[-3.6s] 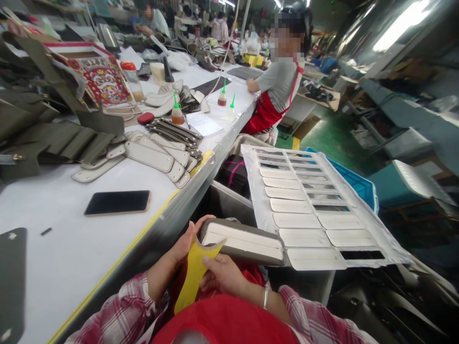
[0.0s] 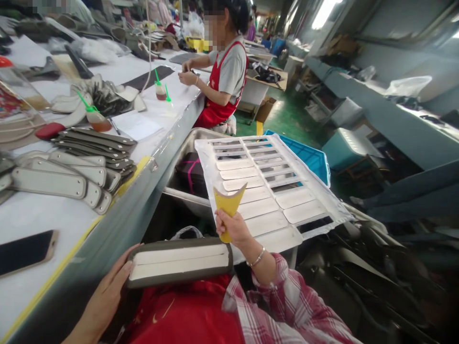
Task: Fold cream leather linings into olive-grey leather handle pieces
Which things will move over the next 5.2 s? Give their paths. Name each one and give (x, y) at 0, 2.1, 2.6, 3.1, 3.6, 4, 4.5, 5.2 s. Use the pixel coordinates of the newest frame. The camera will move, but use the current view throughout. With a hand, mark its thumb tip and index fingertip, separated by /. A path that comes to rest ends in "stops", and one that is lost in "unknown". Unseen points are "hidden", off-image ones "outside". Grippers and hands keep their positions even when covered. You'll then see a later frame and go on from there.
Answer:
yellow flat scraper tool: (228, 207) hidden outside stops
olive-grey bag with cream-lined base: hidden hidden (163, 272) (166, 249) hidden hidden hidden hidden
olive-grey oblong leather panel with cream backing: (49, 182) (59, 179) (113, 221) (172, 267) (189, 258) (187, 257) (175, 262) (173, 261)

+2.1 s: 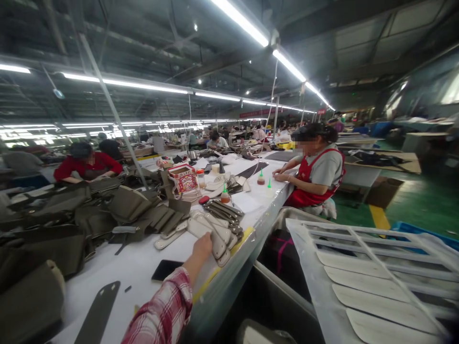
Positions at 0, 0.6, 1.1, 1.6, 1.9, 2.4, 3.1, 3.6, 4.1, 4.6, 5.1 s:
olive-grey oblong leather panel with cream backing: (204, 232) (231, 281) outside outside outside outside outside outside outside stops

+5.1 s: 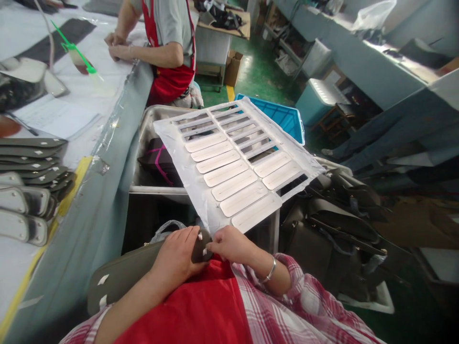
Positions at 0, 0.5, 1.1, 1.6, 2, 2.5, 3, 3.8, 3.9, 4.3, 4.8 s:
olive-grey oblong leather panel with cream backing: (148, 267) (158, 260) (150, 263) (149, 263) (147, 265) (149, 264) (149, 269) (149, 269) (149, 267) (148, 265) (147, 264)
left hand: (205, 257)/(201, 230) (171, 262)/(162, 235) (78, 292)/(78, 305) (77, 288)/(73, 303) (79, 288)/(66, 306) (85, 287)/(73, 297) (108, 279)/(106, 267) (202, 261)/(200, 230) (202, 260)/(200, 230) (202, 257)/(194, 230) (202, 254)/(194, 231)
right hand: (210, 246)/(218, 255) (205, 244)/(212, 240) (196, 245)/(208, 242) (196, 245)/(209, 242) (195, 246)/(207, 243) (196, 246)/(209, 243) (203, 248)/(210, 242) (204, 236)/(209, 233) (204, 237)/(207, 233) (206, 238)/(210, 236) (203, 236)/(212, 244)

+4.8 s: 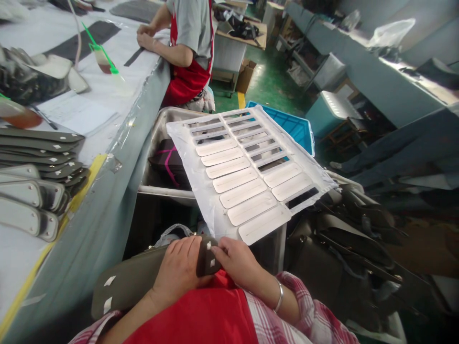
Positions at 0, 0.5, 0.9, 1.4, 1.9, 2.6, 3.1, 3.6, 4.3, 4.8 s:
olive-grey oblong leather panel with cream backing: (154, 273) (154, 276) (153, 279) (153, 277) (145, 279) (137, 279) (136, 276) (140, 280) (143, 277) (135, 289)
left hand: (211, 267)/(203, 241) (212, 267)/(205, 240) (202, 283)/(196, 246) (79, 298)/(83, 306) (78, 297)/(77, 312) (85, 299)/(73, 310) (78, 300)/(76, 314) (84, 297)/(70, 308) (84, 295)/(73, 303) unknown
right hand: (214, 248)/(222, 258) (210, 249)/(224, 255) (211, 252)/(221, 251) (177, 291)/(172, 243) (167, 295)/(164, 248) (94, 323)/(98, 269) (93, 326)/(96, 269) (96, 330)/(99, 270) (94, 317)/(105, 276) (147, 324)/(143, 259)

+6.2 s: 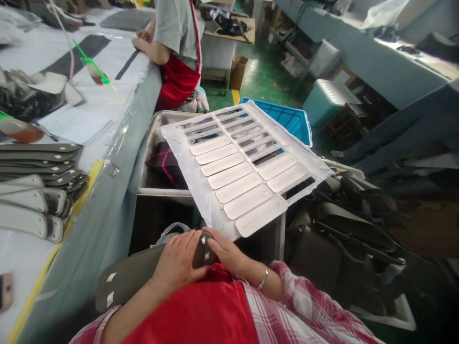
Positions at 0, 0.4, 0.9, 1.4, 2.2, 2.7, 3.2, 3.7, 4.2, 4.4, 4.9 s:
olive-grey oblong leather panel with cream backing: (153, 269) (153, 268) (150, 272) (154, 265) (147, 266) (148, 267) (144, 267) (139, 265) (149, 264) stops
left hand: (204, 261)/(202, 233) (203, 267)/(198, 229) (132, 299)/(139, 278) (146, 285)/(143, 269) (184, 268)/(179, 237) (188, 262)/(185, 235) (192, 261)/(187, 235) (174, 251)/(179, 237) (191, 266)/(179, 234) (192, 264)/(181, 234) (188, 262)/(183, 236)
right hand: (209, 240)/(202, 229) (206, 241)/(200, 228) (173, 290)/(162, 265) (168, 286)/(168, 243) (204, 245)/(210, 245) (199, 241)/(211, 252) (194, 247)/(205, 257) (180, 259)/(196, 267) (204, 244)/(216, 252) stops

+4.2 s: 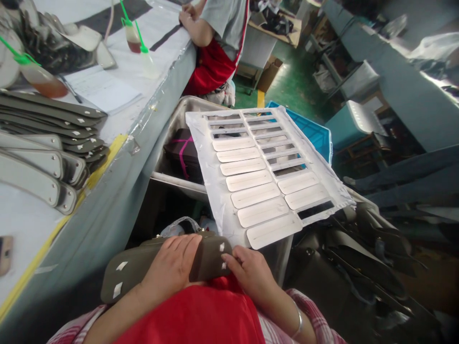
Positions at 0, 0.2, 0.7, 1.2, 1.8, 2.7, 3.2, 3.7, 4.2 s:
olive-grey oblong leather panel with cream backing: (165, 265) (166, 263) (166, 265) (167, 271) (168, 266) (179, 265) (173, 270) (176, 265) (176, 259)
left hand: (209, 277)/(201, 238) (211, 275)/(202, 238) (205, 271)/(204, 241) (205, 275)/(207, 243) (207, 273)/(218, 248) (183, 285)/(189, 245) (177, 287)/(181, 248) (180, 285)/(174, 247) (178, 272)/(174, 239)
right hand: (226, 255)/(238, 268) (225, 253)/(236, 264) (225, 255)/(235, 265) (225, 256)/(234, 266) (228, 255)/(239, 264) (206, 287)/(201, 242) (203, 291)/(199, 247) (203, 289)/(200, 244) (194, 283)/(191, 239)

